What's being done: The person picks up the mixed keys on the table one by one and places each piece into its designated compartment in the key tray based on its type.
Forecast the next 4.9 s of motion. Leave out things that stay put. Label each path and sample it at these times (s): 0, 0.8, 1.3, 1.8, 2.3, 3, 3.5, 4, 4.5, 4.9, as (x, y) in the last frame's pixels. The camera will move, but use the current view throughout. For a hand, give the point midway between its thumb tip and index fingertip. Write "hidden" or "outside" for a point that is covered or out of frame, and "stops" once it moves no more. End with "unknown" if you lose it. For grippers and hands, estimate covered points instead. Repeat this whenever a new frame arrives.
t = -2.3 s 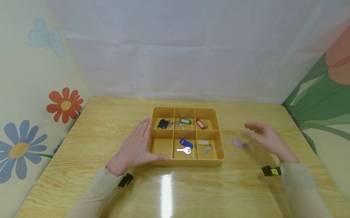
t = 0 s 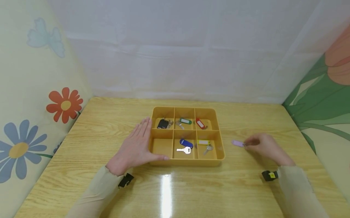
key with purple tag: (240, 144) (240, 144) (239, 143) (238, 142) (239, 142) (237, 139) (236, 138) (240, 132) stops
right hand: (238, 146) (240, 148) (239, 144) (240, 143) (240, 141) (238, 136) (238, 134) (240, 129) stops

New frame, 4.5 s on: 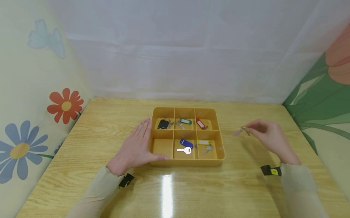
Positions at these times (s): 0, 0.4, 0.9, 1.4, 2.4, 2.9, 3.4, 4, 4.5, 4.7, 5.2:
key with purple tag: (241, 131) (239, 130) (239, 129) (235, 126) (220, 122) (215, 122) (210, 123) (204, 125) (200, 125) (200, 126) (197, 127)
right hand: (240, 128) (239, 128) (237, 126) (233, 122) (220, 118) (214, 119) (209, 120) (202, 122) (199, 122) (198, 122) (194, 124)

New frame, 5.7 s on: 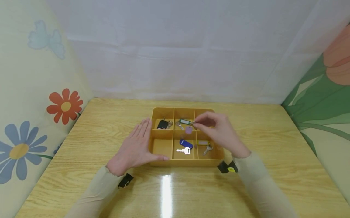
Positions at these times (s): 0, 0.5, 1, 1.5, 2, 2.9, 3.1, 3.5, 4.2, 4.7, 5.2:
key with purple tag: (190, 128) (182, 130) (174, 135) (167, 138) (165, 137) (159, 141) (160, 142) (157, 149) stops
right hand: (188, 125) (180, 127) (170, 132) (163, 135) (161, 133) (156, 137) (156, 137) (155, 135) (161, 129) (173, 120) (187, 115)

